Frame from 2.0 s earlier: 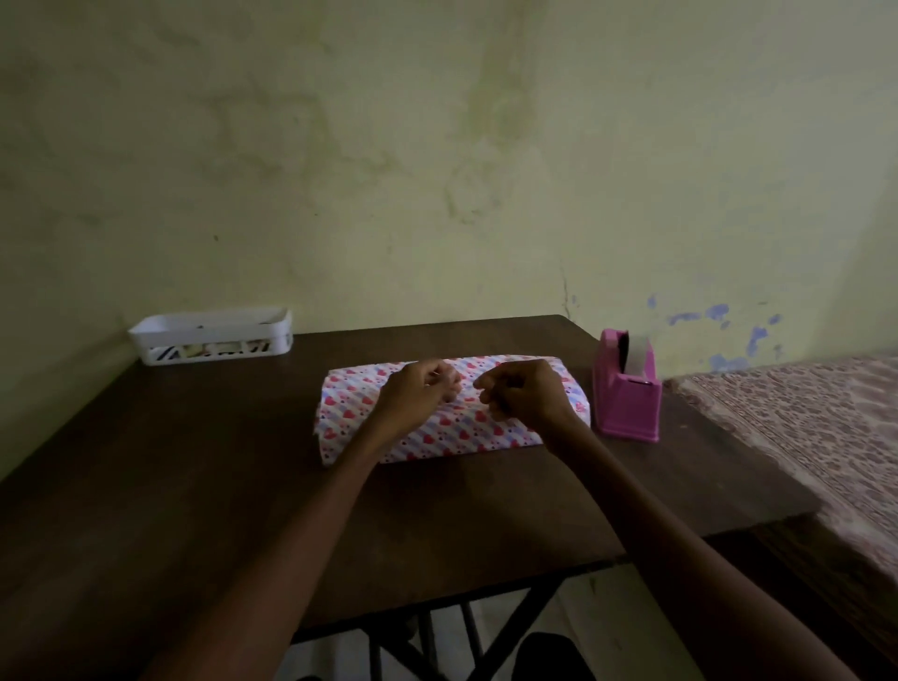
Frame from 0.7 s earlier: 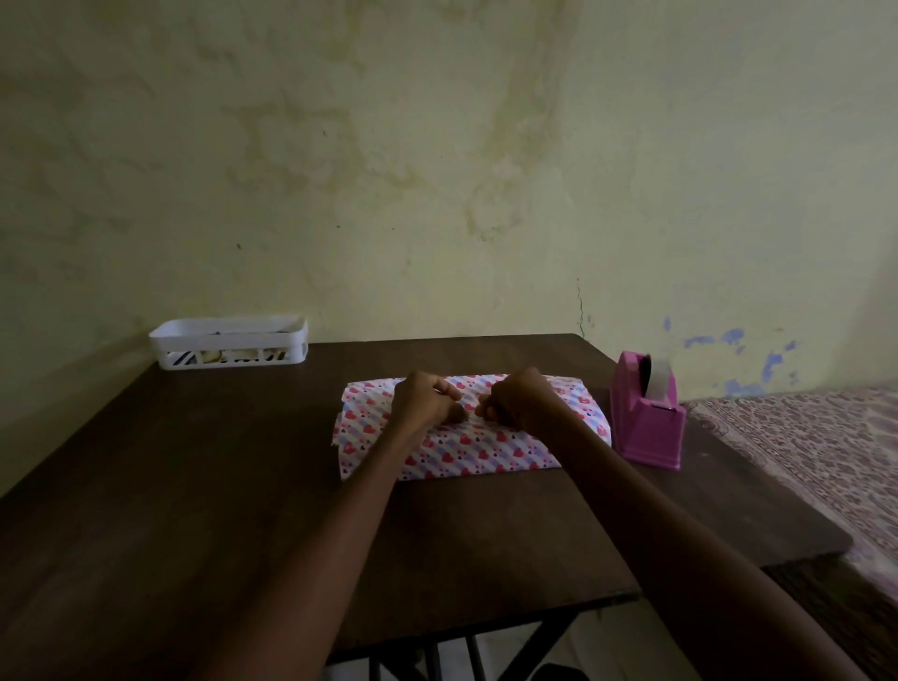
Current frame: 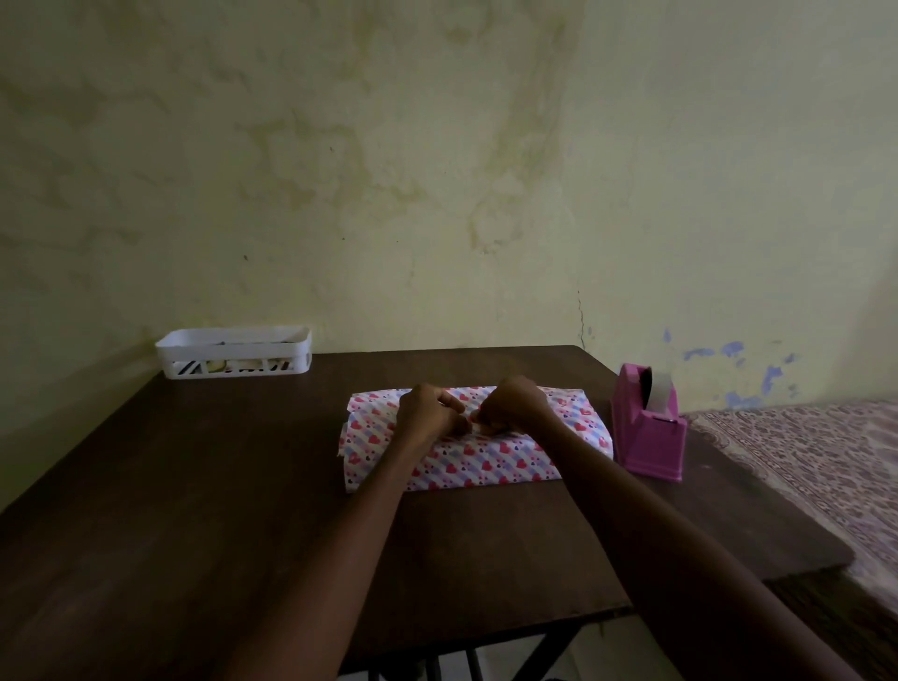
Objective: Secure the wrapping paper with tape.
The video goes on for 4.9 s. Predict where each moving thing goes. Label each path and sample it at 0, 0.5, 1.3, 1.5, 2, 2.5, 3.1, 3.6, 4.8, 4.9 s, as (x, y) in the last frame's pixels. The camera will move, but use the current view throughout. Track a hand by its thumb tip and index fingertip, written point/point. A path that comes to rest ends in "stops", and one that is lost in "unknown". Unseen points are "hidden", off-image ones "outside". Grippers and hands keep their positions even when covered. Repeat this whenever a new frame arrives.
piece of clear tape: hidden hidden hidden hidden hidden hidden (657, 416) (566, 404) (535, 419) (536, 419)
left hand: (466, 419)/(462, 406) (464, 420)/(460, 407) (557, 402)/(553, 399) (634, 433)/(630, 401) (649, 424)/(647, 407) (647, 421)/(644, 406) (640, 401)/(647, 386) (499, 411)/(495, 388) (532, 419)/(495, 388) (532, 419)/(495, 388)
right hand: (478, 412)/(496, 414) (494, 434)/(515, 420) (671, 401)/(684, 410) (673, 398)/(664, 425) (653, 416)/(657, 420) (663, 428)/(662, 427) (666, 429)/(663, 432) (576, 406)/(572, 403) (538, 415)/(550, 399) (539, 414)/(551, 404)

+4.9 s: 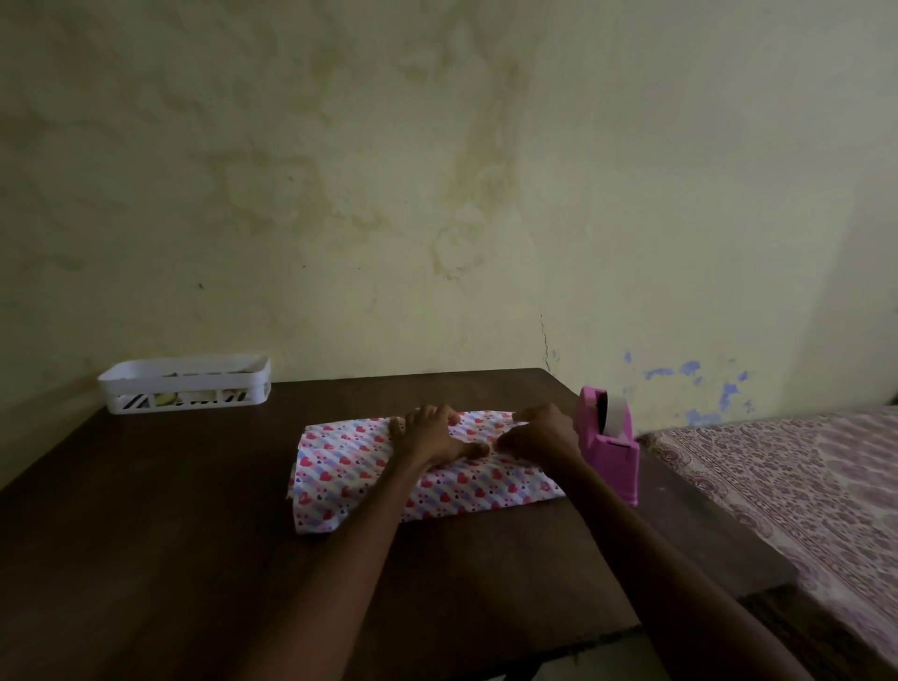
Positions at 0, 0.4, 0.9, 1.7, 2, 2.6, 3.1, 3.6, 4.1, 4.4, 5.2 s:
piece of clear tape: hidden hidden hidden hidden hidden hidden (612, 448) (603, 446) (483, 442) (424, 437) (381, 445)
left hand: (490, 446)/(455, 416) (489, 446)/(456, 417) (491, 446)/(457, 418) (559, 452)/(529, 419) (615, 452)/(609, 439) (611, 449)/(606, 438) (610, 449)/(605, 438) (586, 433)/(597, 433) (481, 435)/(481, 431) (420, 431)/(420, 431) (360, 456)/(348, 451)
right hand: (498, 441)/(510, 430) (487, 433)/(528, 416) (515, 415)/(542, 409) (625, 431)/(631, 447) (628, 437)/(630, 450) (613, 458)/(619, 457) (616, 453)/(628, 462) (614, 460)/(608, 459) (497, 452)/(488, 452) (428, 444)/(435, 419) (390, 440)/(392, 438)

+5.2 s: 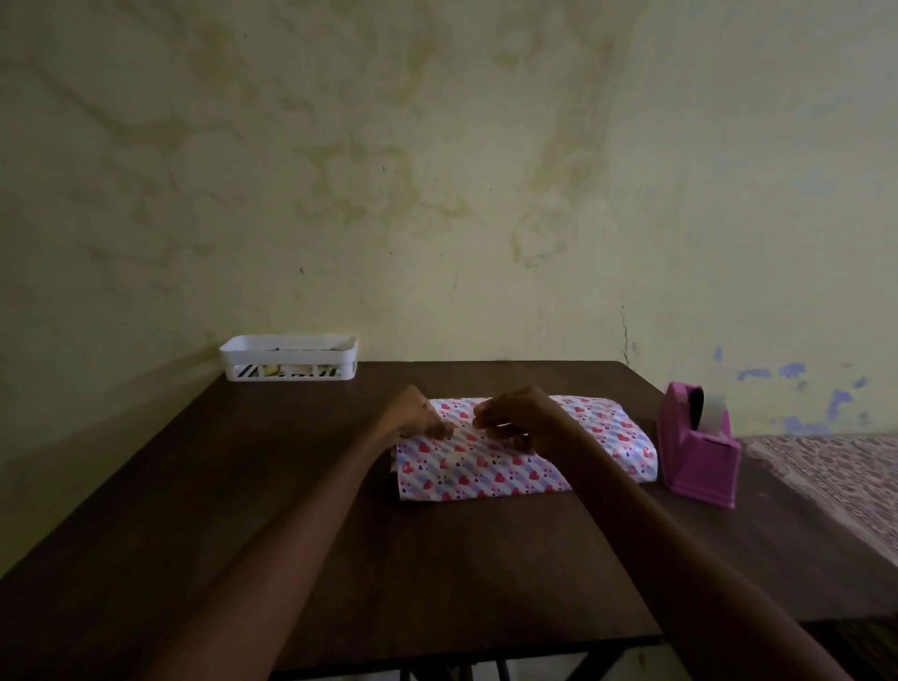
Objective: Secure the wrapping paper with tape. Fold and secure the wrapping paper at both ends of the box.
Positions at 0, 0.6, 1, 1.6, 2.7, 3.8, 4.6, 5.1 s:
box in heart-patterned wrapping paper: (522, 449) (522, 449) (522, 449) (522, 449) (524, 445) (520, 281) (528, 395) (544, 398)
left hand: (448, 432)/(435, 426) (445, 430)/(424, 419) (445, 431)/(423, 417) (443, 431)/(419, 420) (554, 413)/(526, 384) (505, 239)/(462, 231) (513, 381)/(477, 354) (491, 379)/(474, 349)
right hand: (478, 419)/(479, 417) (469, 430)/(478, 429) (461, 430)/(480, 426) (470, 409)/(496, 418) (583, 437)/(615, 461) (543, 264)/(571, 233) (541, 406)/(568, 381) (563, 396)/(576, 364)

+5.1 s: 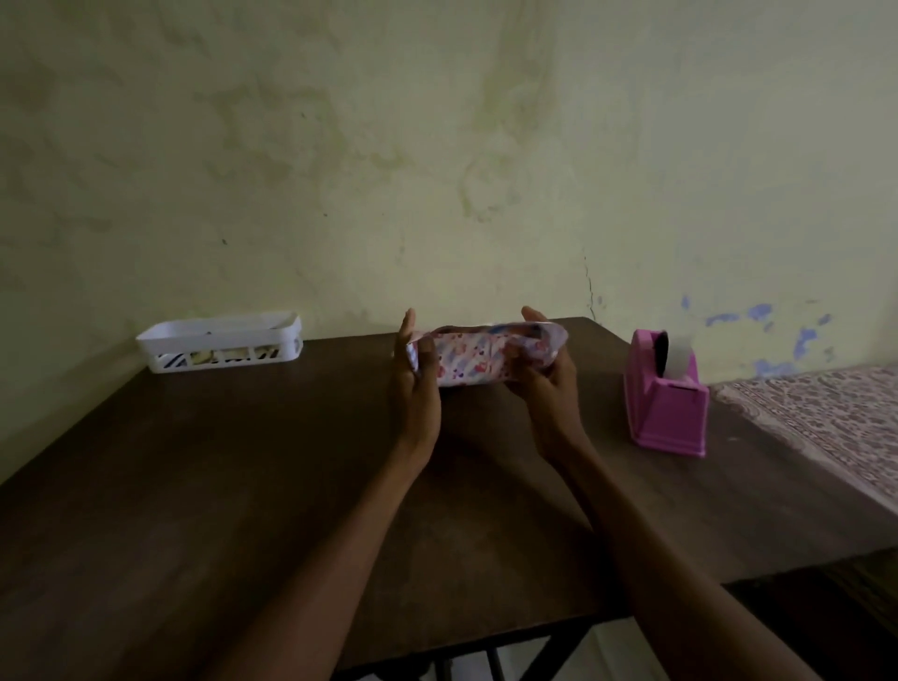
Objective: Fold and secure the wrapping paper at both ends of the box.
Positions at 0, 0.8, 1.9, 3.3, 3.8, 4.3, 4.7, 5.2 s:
box in heart-patterned wrapping paper: (483, 354) (470, 364) (526, 344) hidden hidden (519, 353) stops
left hand: (428, 339)/(410, 308) (449, 356)/(399, 324) (531, 352)/(463, 326) unknown
right hand: (513, 352)/(526, 315) (508, 365)/(516, 334) (573, 369)/(585, 335) unknown

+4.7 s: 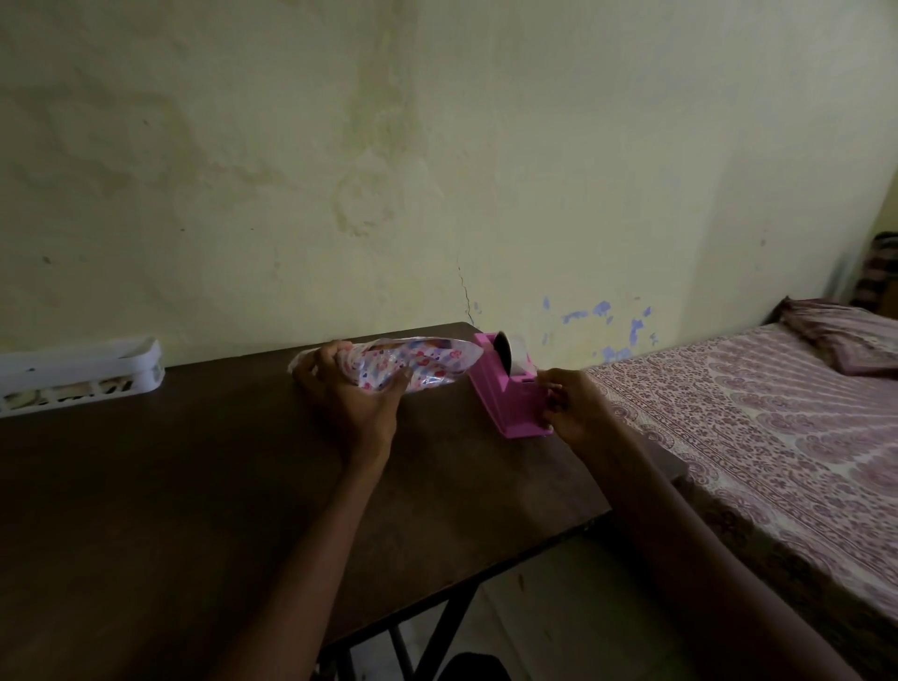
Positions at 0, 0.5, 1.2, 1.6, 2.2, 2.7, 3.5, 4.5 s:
box in heart-patterned wrapping paper: (394, 364) (395, 365) (393, 368) (389, 366) (379, 364) (380, 365) (374, 365) (362, 367)
piece of clear tape: hidden (538, 389) (542, 411) (473, 389) (400, 359) (404, 367) stops
left hand: (406, 367)/(344, 344) (404, 368)/(340, 344) (406, 369)/(346, 347) (400, 369)/(339, 349) (394, 370)/(335, 352) (398, 370)/(333, 349) (388, 361)/(338, 349) (381, 369)/(343, 354)
right hand: (537, 380)/(534, 380) (530, 393)/(532, 404) (544, 411)/(546, 422) (480, 398)/(472, 400) (409, 364)/(402, 362) (409, 369)/(405, 370) (406, 359)/(407, 365) (397, 359)/(423, 376)

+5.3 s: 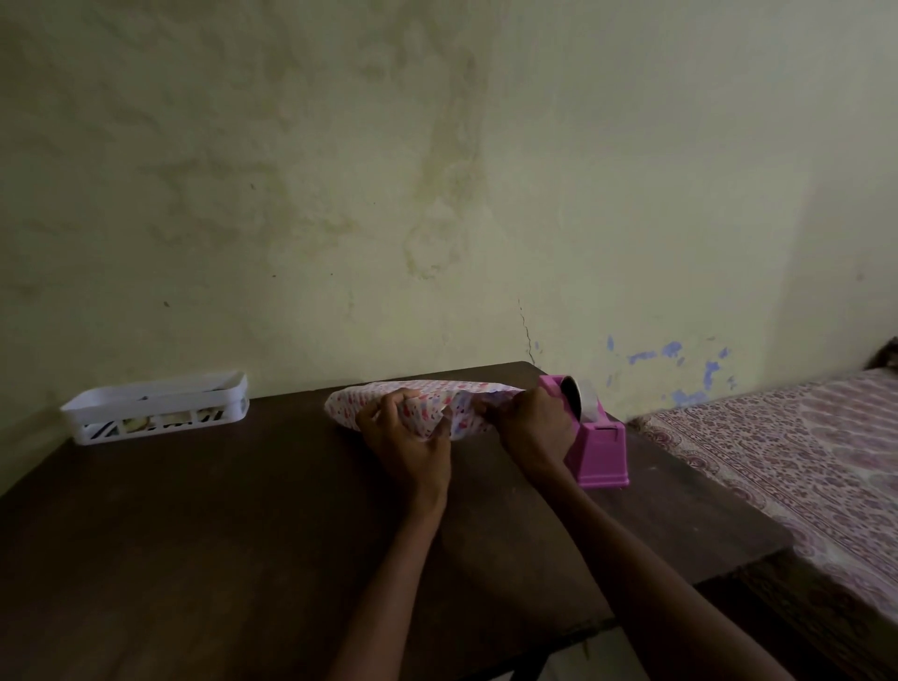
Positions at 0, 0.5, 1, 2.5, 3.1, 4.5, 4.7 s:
box in heart-patterned wrapping paper: (432, 406) (443, 394) (394, 380) (401, 396) (406, 392) (414, 400) (417, 409)
left hand: (451, 404)/(412, 393) (411, 397)/(377, 377) (358, 379)/(305, 355) (387, 415)/(389, 377) (401, 406)/(403, 375) (406, 419)/(403, 386) (399, 424)/(412, 395)
right hand: (489, 403)/(508, 411) (478, 404)/(512, 372) (418, 406)/(431, 359) (424, 415)/(440, 370) (428, 415)/(442, 370) (442, 395)/(441, 376) (451, 399)/(444, 385)

